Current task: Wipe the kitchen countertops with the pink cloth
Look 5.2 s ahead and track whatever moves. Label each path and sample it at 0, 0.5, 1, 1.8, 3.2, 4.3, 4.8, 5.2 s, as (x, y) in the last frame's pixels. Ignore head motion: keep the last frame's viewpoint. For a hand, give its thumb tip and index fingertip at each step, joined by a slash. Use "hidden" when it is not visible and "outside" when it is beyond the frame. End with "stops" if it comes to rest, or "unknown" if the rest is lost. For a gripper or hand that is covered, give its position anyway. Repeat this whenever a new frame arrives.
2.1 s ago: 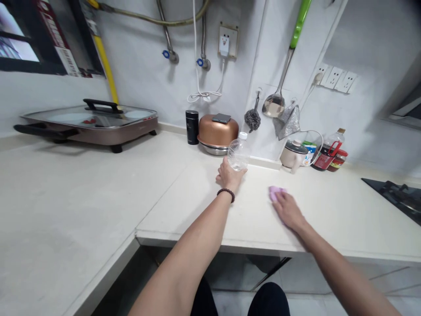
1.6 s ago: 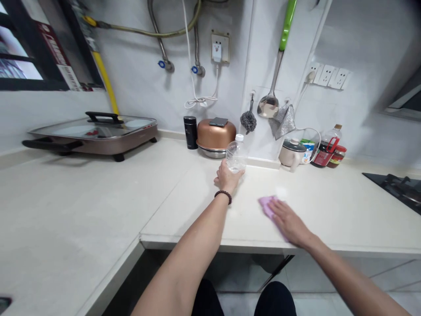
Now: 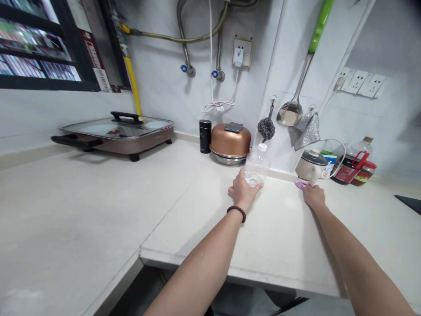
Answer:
pink cloth: (302, 185) (295, 189) (294, 224) (323, 223) (339, 194) (364, 238) (337, 232) (291, 220)
clear plastic bottle: (257, 166) (258, 166) (257, 165) (268, 172) (269, 174) (283, 176) stops
left hand: (260, 184)/(246, 168) (261, 184)/(242, 166) (260, 184)/(245, 168) (269, 190)/(255, 169) (270, 192)/(257, 172) (265, 185)/(254, 169) stops
right hand: (304, 186)/(304, 188) (296, 191)/(293, 187) (300, 238)/(291, 221) (330, 233)/(323, 219) (343, 199)/(337, 192) (370, 249)/(356, 234) (340, 242)/(334, 228) (296, 231)/(289, 216)

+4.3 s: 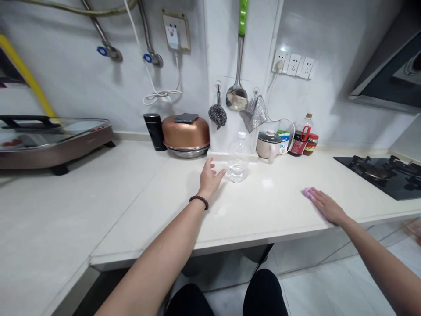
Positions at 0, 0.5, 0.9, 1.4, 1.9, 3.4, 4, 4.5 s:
pink cloth: (309, 194) (290, 195) (253, 196) (256, 176) (237, 207) (237, 203) (241, 202) (236, 180)
left hand: (224, 170)/(212, 158) (225, 169)/(214, 157) (224, 170)/(213, 158) (224, 171)/(217, 159) (223, 169)/(218, 161) (230, 175)/(228, 176) (242, 202)/(238, 189) (237, 177)/(236, 170)
right hand: (311, 200)/(303, 193) (291, 201)/(288, 193) (255, 202)/(250, 193) (256, 181)/(255, 174) (239, 216)/(231, 206) (244, 179)/(240, 170) (265, 172)/(260, 170) (262, 176)/(256, 173)

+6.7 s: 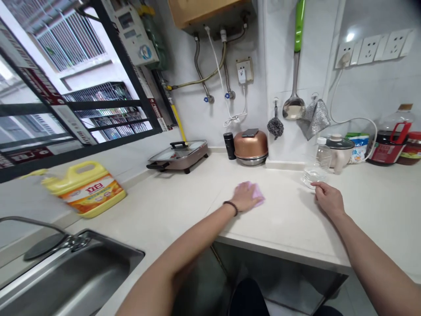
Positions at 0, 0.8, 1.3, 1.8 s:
pink cloth: (256, 194) (242, 172) (234, 165) (201, 175)
left hand: (263, 199)/(256, 185) (247, 173)/(242, 167) (238, 163)/(234, 161) (204, 172)/(197, 170)
right hand: (318, 188)/(311, 185) (312, 192)/(309, 191) (313, 195)/(311, 194) (314, 195)/(312, 194)

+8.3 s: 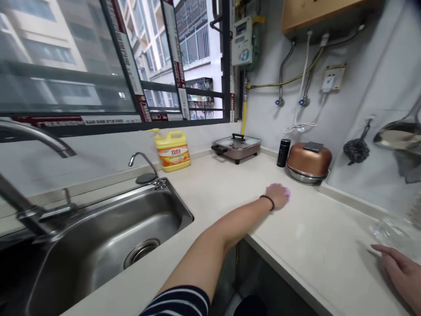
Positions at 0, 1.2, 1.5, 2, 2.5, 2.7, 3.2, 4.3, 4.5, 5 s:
pink cloth: (283, 192) (373, 261) (347, 252) (289, 206) (395, 301) (388, 287) (292, 209) (330, 260) (275, 224) (284, 205)
left hand: (289, 199)/(286, 196) (387, 273)/(376, 248) (359, 264)/(355, 242) (295, 209)/(290, 197) outside/(402, 281) (407, 304)/(392, 267) (297, 215)/(296, 202) (341, 285)/(345, 256) (280, 234)/(286, 217) (291, 210)/(285, 196)
right hand: (383, 256)/(374, 250) (396, 255)/(379, 244) (399, 256)/(383, 245) (392, 252)/(376, 242) (398, 255)/(381, 243) (402, 257)/(385, 245) (398, 255)/(382, 244) (407, 257)/(390, 245) (406, 257)/(389, 245) (397, 254)/(381, 244)

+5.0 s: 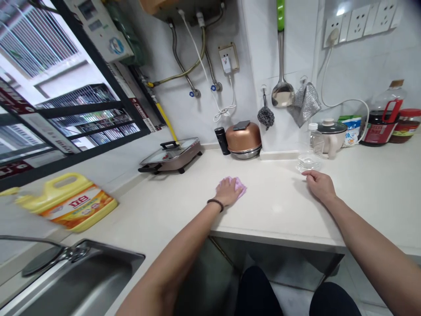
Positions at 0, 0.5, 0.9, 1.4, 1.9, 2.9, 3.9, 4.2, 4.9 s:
pink cloth: (237, 187) (292, 176) (271, 169) (236, 169) (236, 186) (254, 170) (284, 182) (285, 170) (271, 200)
left hand: (243, 187)/(236, 179) (300, 178)/(294, 169) (276, 169)/(272, 163) (240, 167)/(234, 163) (241, 185)/(236, 177) (259, 169)/(254, 163) (289, 185)/(290, 175) (291, 170)/(286, 162) (276, 205)/(276, 189)

